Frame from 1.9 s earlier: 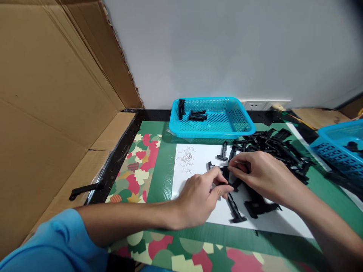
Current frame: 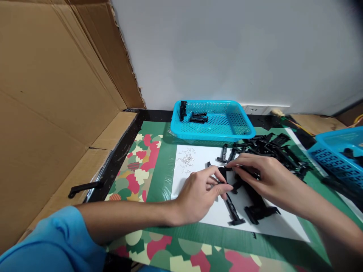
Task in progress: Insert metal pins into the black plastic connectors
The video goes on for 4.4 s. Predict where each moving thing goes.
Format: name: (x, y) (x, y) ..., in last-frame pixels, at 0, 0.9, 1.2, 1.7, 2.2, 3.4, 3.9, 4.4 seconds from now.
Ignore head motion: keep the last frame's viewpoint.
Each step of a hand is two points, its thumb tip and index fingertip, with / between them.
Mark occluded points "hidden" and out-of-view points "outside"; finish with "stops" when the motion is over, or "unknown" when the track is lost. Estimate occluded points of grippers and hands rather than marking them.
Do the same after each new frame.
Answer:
black plastic connector: (223, 175) (225, 176) (224, 176) (225, 176) hidden (207, 115) (196, 115) (196, 115)
black plastic connector: hidden hidden hidden hidden hidden hidden (239, 186) (236, 209)
left hand: (236, 186)/(225, 186) (231, 192)/(224, 191) (231, 192)/(224, 192) (228, 190)/(222, 192) (232, 188)/(230, 186) (220, 180)/(227, 179) (243, 207)/(235, 181) (242, 222)/(222, 224)
right hand: (234, 167)/(226, 169) (229, 156)/(231, 163) (229, 157)/(232, 165) (229, 158)/(233, 168) (261, 150)/(245, 146) (210, 116)/(211, 116) unknown

